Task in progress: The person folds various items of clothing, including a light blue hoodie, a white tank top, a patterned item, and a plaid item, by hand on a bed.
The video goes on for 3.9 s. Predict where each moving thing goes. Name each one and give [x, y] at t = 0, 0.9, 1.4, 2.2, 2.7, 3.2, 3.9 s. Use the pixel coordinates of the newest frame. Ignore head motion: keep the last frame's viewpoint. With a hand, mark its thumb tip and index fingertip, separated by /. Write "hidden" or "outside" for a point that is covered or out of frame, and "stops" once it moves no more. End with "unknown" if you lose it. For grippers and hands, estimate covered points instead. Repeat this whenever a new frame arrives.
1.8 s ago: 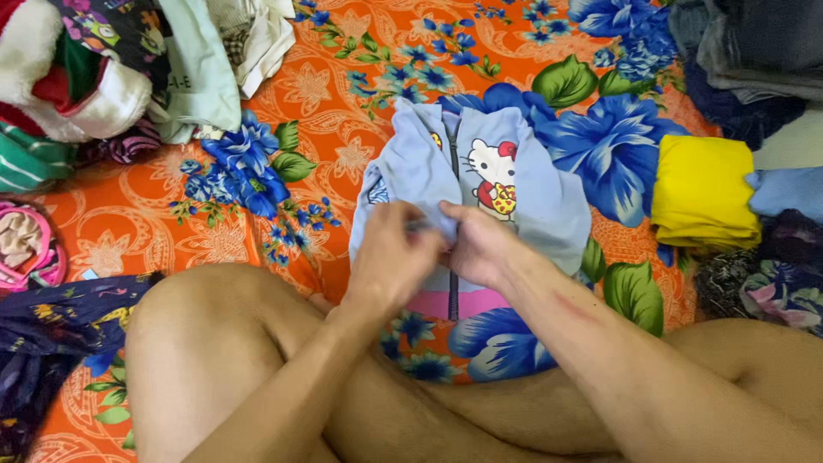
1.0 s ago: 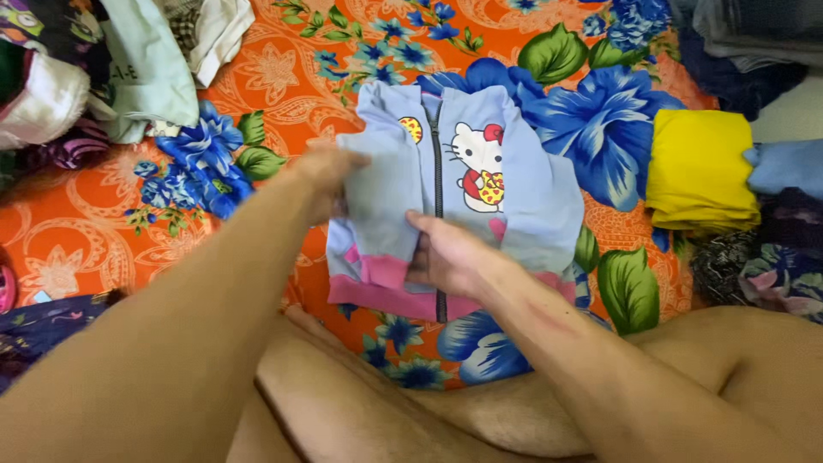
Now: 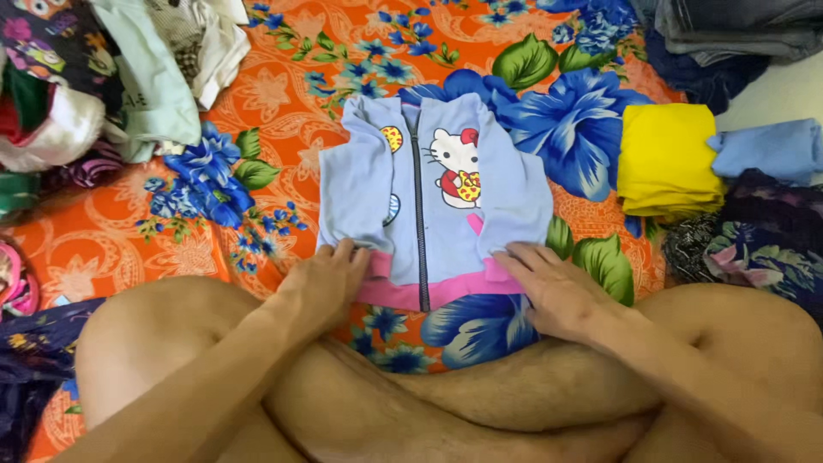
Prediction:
light blue Hello Kitty hoodie: [433, 199] [433, 216] [430, 194] [435, 199] [429, 200] [429, 201] [428, 165]
left hand: [339, 285]/[355, 270] [335, 261]/[342, 265] [323, 206]/[317, 201] [338, 216]/[326, 216] [325, 218]/[318, 222] [375, 127]/[349, 153] [349, 87]/[349, 98]
right hand: [531, 312]/[497, 259] [542, 270]/[523, 274] [529, 184]/[527, 186] [533, 204]/[537, 199] [525, 217]/[539, 208] [454, 130]/[484, 144] [503, 47]/[458, 74]

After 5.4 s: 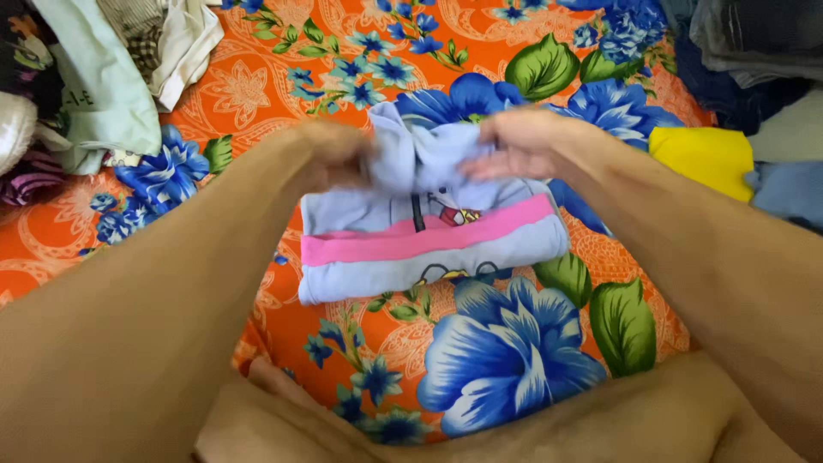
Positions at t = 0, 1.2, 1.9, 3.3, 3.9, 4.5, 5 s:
light blue Hello Kitty hoodie: [433, 212] [423, 201] [431, 203] [429, 245] [432, 255] [429, 248] [439, 275]
left hand: [383, 154]/[379, 151] [403, 179]/[371, 181] [359, 316]/[395, 257] [293, 226]/[280, 234] [387, 261]/[366, 212] [407, 284]/[361, 228] [330, 304]/[324, 258]
right hand: [477, 144]/[475, 134] [429, 142]/[424, 159] [502, 309]/[471, 256] [537, 212]/[536, 212] [400, 298]/[415, 236] [469, 298]/[490, 234] [534, 323]/[531, 273]

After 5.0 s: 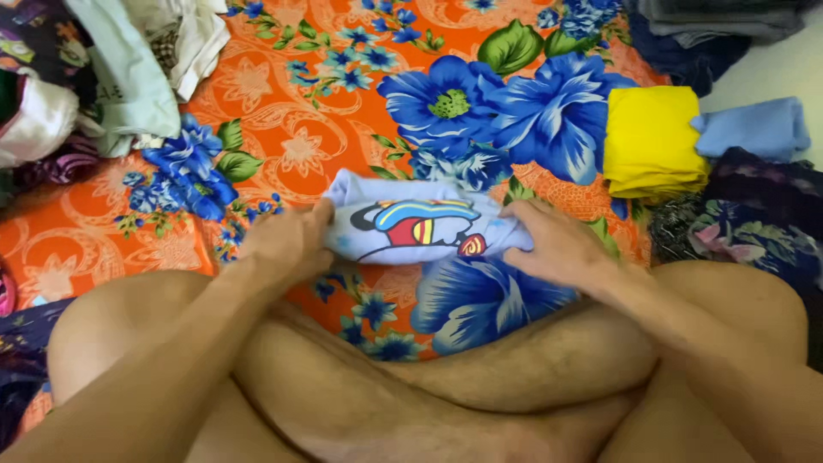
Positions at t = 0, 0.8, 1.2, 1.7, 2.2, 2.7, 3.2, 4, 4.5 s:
light blue Hello Kitty hoodie: [424, 224] [421, 222] [421, 214] [458, 219] [498, 218] [554, 189] [754, 50] [708, 71] [708, 71]
left hand: [331, 255]/[324, 218] [384, 270]/[366, 192] [371, 236]/[348, 198] [479, 281]/[403, 210] [522, 278]/[482, 220] [609, 192]/[553, 200] outside/[795, 107] [470, 201]/[460, 215] [291, 170]/[270, 183]
right hand: [508, 256]/[504, 216] [422, 263]/[441, 200] [467, 228]/[485, 202] [482, 205]/[465, 218] [501, 201]/[496, 220] [627, 163]/[609, 200] outside [459, 193]/[448, 190] [292, 156]/[303, 158]

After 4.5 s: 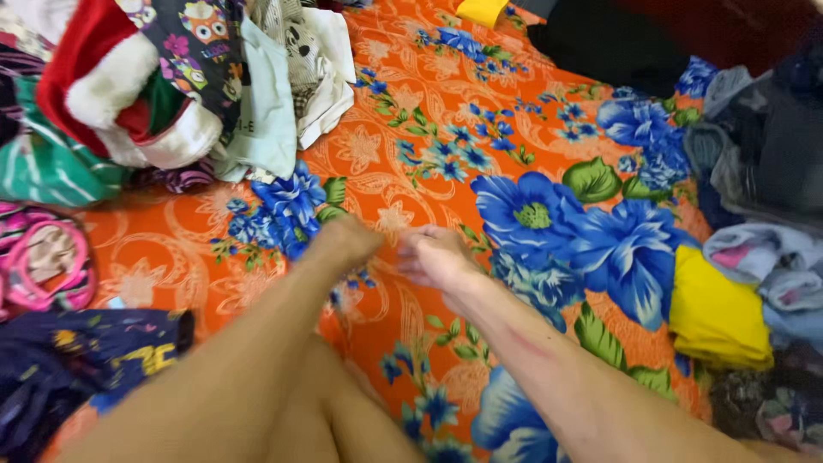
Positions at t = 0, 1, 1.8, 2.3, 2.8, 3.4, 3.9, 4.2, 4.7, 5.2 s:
white Minnie Mouse tank top: [261, 113] [293, 156] [531, 324] [638, 360] [588, 360] [577, 305] [546, 334] [545, 332] [536, 341] [546, 338]
left hand: [386, 241]/[356, 243] [332, 217]/[330, 216] [507, 410]/[489, 346] [585, 375]/[579, 363] [476, 380]/[482, 351] [479, 329]/[492, 325] [485, 391]/[467, 383] [504, 277]/[489, 269] [518, 282]/[494, 280] [496, 343]/[487, 328]
right hand: [401, 234]/[403, 235] [399, 248]/[401, 241] [595, 326]/[579, 318] [705, 352]/[677, 342] [708, 367]/[680, 354] [651, 376]/[642, 374] [615, 411]/[624, 419] [604, 303]/[608, 319] [587, 244]/[587, 232] [591, 353]/[590, 325]

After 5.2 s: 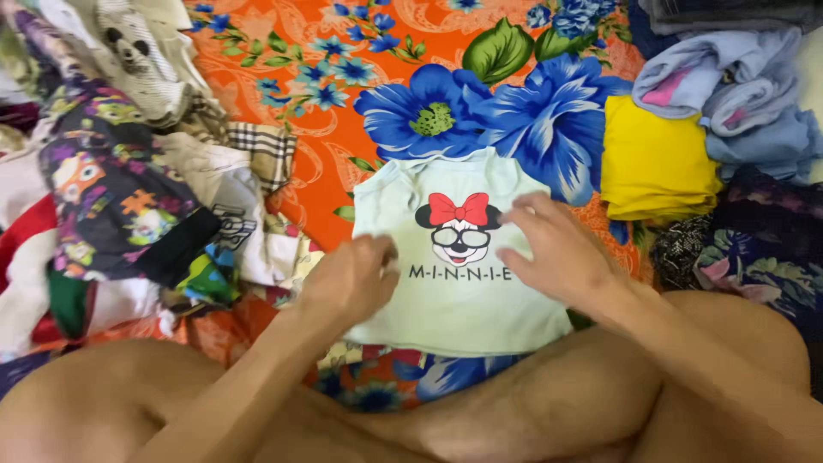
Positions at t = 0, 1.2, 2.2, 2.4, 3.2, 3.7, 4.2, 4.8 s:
white Minnie Mouse tank top: [457, 252] [451, 250] [455, 225] [456, 224] [454, 225] [456, 230] [455, 227] [455, 240]
left hand: [392, 277]/[388, 262] [328, 320]/[338, 289] [347, 251]/[344, 257] [348, 252]/[343, 259] [344, 257]/[336, 264] [348, 269]/[342, 257] [358, 281]/[363, 276] [348, 261]/[346, 260]
right hand: [504, 254]/[501, 223] [528, 322]/[525, 313] [548, 232]/[548, 233] [553, 229]/[560, 227] [567, 280]/[568, 236] [564, 282]/[566, 259] [557, 274]/[552, 270] [564, 242]/[559, 239]

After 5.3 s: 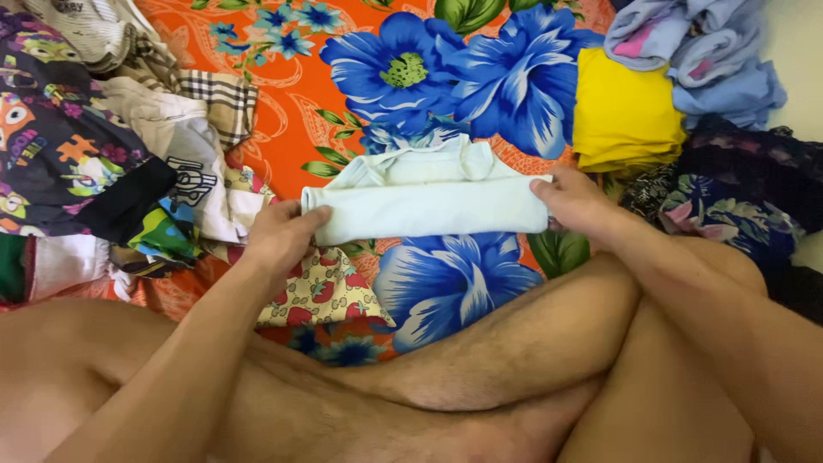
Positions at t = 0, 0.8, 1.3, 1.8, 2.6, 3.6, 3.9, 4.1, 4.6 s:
white Minnie Mouse tank top: [427, 199] [425, 202] [426, 202] [425, 207] [421, 228] [422, 195] [419, 199] [424, 200] [431, 203]
left hand: [333, 212]/[320, 215] [319, 203]/[308, 201] [427, 258]/[420, 209] [388, 254]/[349, 209] [314, 260]/[315, 258] [403, 209]/[388, 160] [407, 230]/[376, 179] [378, 223]/[354, 184] [333, 192]/[313, 189]
right hand: [532, 184]/[540, 184] [531, 198]/[542, 199] [426, 250]/[446, 205] [465, 260]/[498, 202] [529, 230]/[529, 235] [441, 195]/[451, 151] [427, 217]/[452, 169] [462, 226]/[492, 173] [524, 191]/[524, 184]

